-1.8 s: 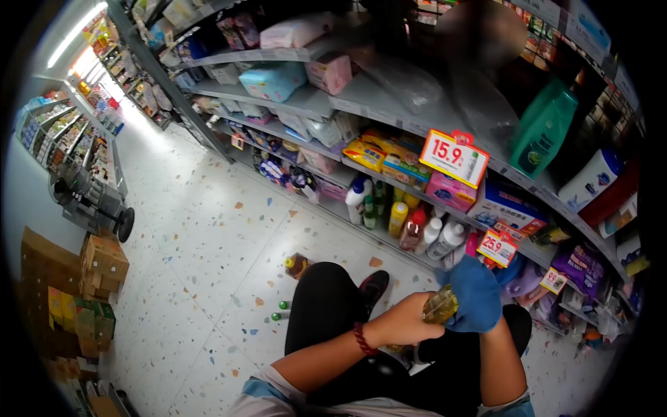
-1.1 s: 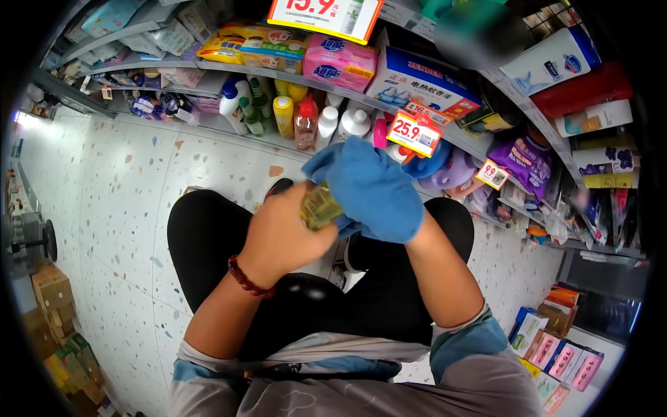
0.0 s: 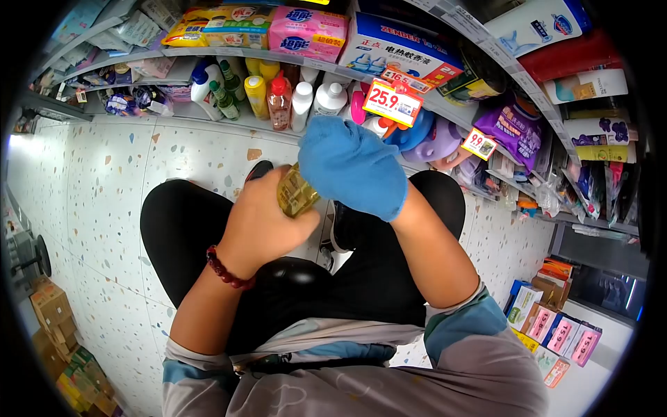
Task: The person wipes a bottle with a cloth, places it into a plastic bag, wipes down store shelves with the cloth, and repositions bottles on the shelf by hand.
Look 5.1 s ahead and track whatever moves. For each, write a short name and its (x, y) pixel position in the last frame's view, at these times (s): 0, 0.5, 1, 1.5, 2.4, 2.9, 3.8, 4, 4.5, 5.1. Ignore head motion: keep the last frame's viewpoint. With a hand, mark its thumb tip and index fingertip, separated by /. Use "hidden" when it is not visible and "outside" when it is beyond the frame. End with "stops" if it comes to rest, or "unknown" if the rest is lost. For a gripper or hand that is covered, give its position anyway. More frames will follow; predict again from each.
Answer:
yellow spray bottle with green cap: (296, 194) (296, 222) (301, 190) (302, 223) (310, 247) (291, 217) (301, 245) (298, 205) (259, 140) (278, 151)
blue cloth: (352, 167) (346, 166) (350, 168) (354, 169) (335, 186) (341, 170) (347, 185) (341, 172) (347, 171) (341, 182)
left hand: (308, 214)/(307, 190) (312, 233)/(318, 214) (309, 208)/(298, 183) (324, 250)/(325, 228) (302, 294)/(341, 273) (315, 227)/(313, 206) (307, 279)/(332, 261) (323, 220)/(319, 198) (264, 157)/(243, 135) (272, 173)/(261, 140)
right hand: (315, 166)/(314, 156) (315, 204)/(308, 166) (317, 172)/(313, 159) (311, 196)/(305, 159) (295, 191)/(298, 167) (301, 165)/(313, 156) (312, 186)/(313, 171) (314, 174)/(305, 151) (327, 156)/(329, 126) (323, 170)/(322, 152)

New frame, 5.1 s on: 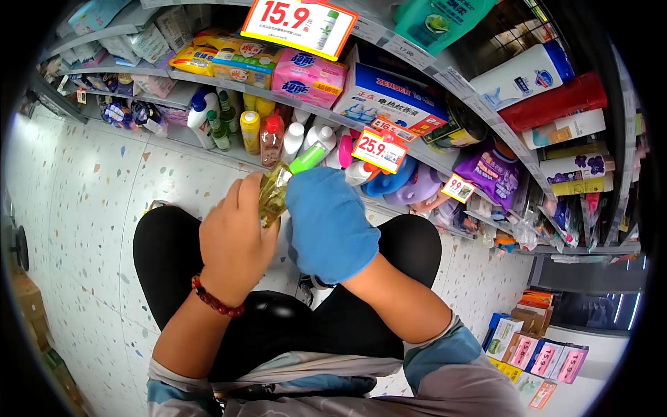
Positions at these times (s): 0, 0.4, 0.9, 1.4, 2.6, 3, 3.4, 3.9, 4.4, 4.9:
yellow spray bottle with green cap: (274, 192) (270, 183) (266, 237) (275, 253) (281, 231) (279, 211) (278, 199) (292, 201) (286, 195) (287, 193)
blue cloth: (329, 224) (319, 231) (341, 227) (339, 240) (348, 219) (343, 223) (328, 219) (352, 211) (341, 211) (343, 209)
left hand: (267, 212)/(260, 180) (263, 209)/(255, 176) (270, 279)/(292, 256) (252, 305)/(286, 297) (297, 264)/(306, 252) (310, 226)/(303, 214) (294, 222)/(272, 203) (313, 232)/(291, 170) (306, 224)/(280, 154) (307, 225)/(279, 163)
right hand: (313, 212)/(314, 195) (300, 213)/(307, 181) (289, 225)/(276, 179) (292, 215)/(269, 203) (314, 232)/(307, 207) (309, 225)/(293, 197) (295, 216)/(287, 192) (320, 204)/(316, 169) (305, 203)/(306, 152) (306, 205)/(306, 185)

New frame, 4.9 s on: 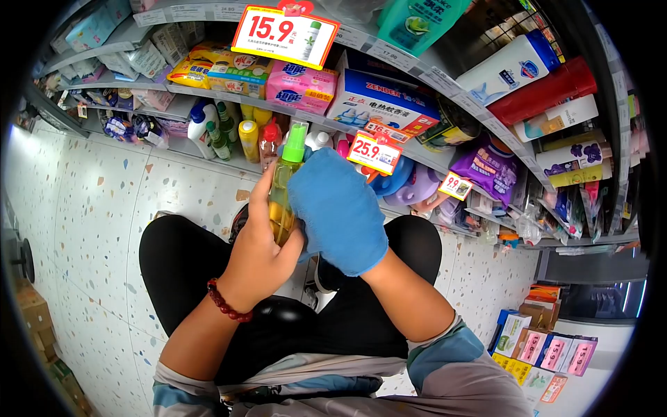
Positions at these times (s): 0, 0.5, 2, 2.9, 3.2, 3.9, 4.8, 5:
yellow spray bottle with green cap: (282, 198) (293, 224) (290, 207) (271, 189) (297, 250) (295, 217) (303, 226) (298, 227)
blue cloth: (337, 211) (347, 206) (334, 207) (342, 192) (333, 209) (342, 195) (355, 194) (358, 194)
left hand: (303, 228)/(274, 169) (304, 234)/(299, 211) (301, 230)/(282, 201) (282, 207)/(261, 176) (295, 234)/(329, 241) (307, 230)/(291, 207) (318, 247)/(307, 226) (311, 248)/(297, 223)
right hand: (301, 209)/(300, 189) (300, 224)/(295, 183) (309, 208)/(302, 172) (300, 214)/(306, 196) (290, 222)/(284, 202) (305, 185)/(314, 182) (322, 182)/(324, 165) (325, 177)/(323, 148)

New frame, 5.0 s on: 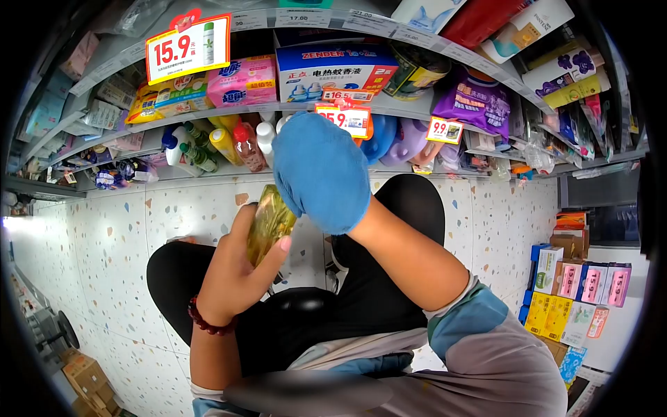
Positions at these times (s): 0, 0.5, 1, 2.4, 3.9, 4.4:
yellow spray bottle with green cap: (269, 224) (272, 258) (279, 226) (257, 228) (255, 224) (245, 228)
blue cloth: (320, 172) (318, 178) (316, 183) (304, 163) (302, 187) (306, 185)
left hand: (285, 242)/(268, 219) (258, 244)/(300, 260) (289, 242)/(270, 231) (255, 219)/(267, 202) (229, 213)/(268, 199) (219, 209)/(269, 225)
right hand: (280, 166)/(268, 138) (264, 184)/(265, 179) (304, 182)/(293, 172) (269, 137)/(247, 127) (252, 192)/(247, 160) (254, 194)/(252, 179)

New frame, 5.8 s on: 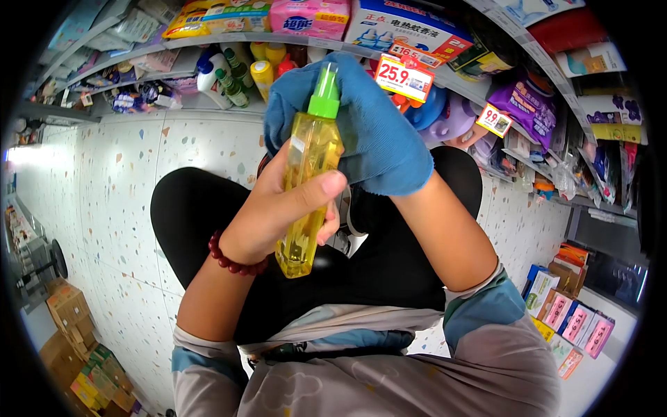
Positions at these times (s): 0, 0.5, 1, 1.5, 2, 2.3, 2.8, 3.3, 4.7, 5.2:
yellow spray bottle with green cap: (308, 182) (277, 241) (213, 225) (209, 236) (191, 286) (220, 311) (246, 316) (250, 313) hidden hidden
blue cloth: (370, 130) (289, 157) (257, 177) (288, 173) (270, 196) (279, 182) (289, 171) (301, 164) (289, 155) (317, 153)
left hand: (337, 167)/(340, 151) (275, 205)/(303, 221) (212, 249)/(203, 225) (196, 260)/(208, 233) (188, 293)/(179, 286) (219, 316)/(210, 312) (246, 322)/(237, 316) (250, 320)/(241, 315) outside unknown
right hand: (344, 66)/(290, 94) (255, 202)/(232, 158) (237, 197)/(195, 178) (261, 169)/(241, 147) (255, 223)/(237, 168) (248, 202)/(256, 143) (251, 176)/(259, 131) (258, 158)/(265, 126) (257, 152)/(263, 150) (276, 157)/(300, 161)

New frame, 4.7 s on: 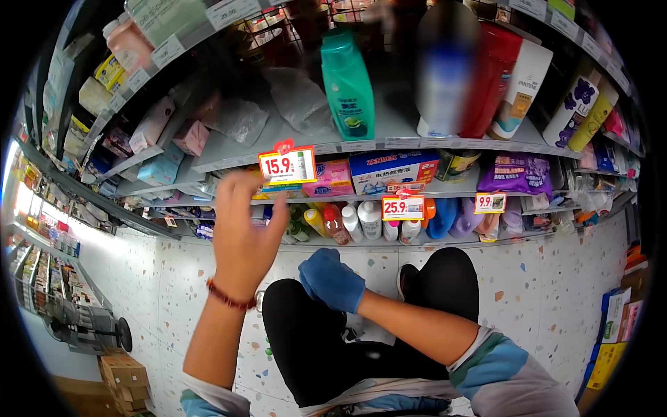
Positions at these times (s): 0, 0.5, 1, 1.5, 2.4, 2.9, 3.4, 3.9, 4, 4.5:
blue cloth: (331, 279) (342, 277) (337, 281) (323, 296) (350, 279) (344, 284) (321, 296) (333, 287) (340, 284) (339, 288)
clear plastic bag: (238, 119) (281, 97) (259, 298) (276, 329) (298, 308) (304, 308) (286, 317) (292, 310) (295, 307) (288, 312)
yellow spray bottle with green cap: (309, 392) (309, 392) (309, 392) (309, 392) (309, 392) (309, 392) (312, 390) (290, 385) (274, 382) (228, 384)
left hand: (280, 202)/(265, 183) (259, 105)/(250, 101) (241, 346)/(232, 336) (272, 377)/(271, 370) (298, 408)/(288, 404) (317, 400)/(302, 394) (317, 397)/(309, 393) (289, 390)/(284, 389) (263, 391)/(264, 388) (207, 378)/(206, 365)
right hand: (311, 279)/(315, 278) (318, 282)/(332, 283) (322, 243)/(308, 266) (300, 310)/(297, 297) (309, 260)/(306, 262) (311, 262)/(302, 269) (297, 295)/(292, 278) (299, 268)/(293, 269) (305, 261)/(300, 264) (302, 288)/(303, 271)

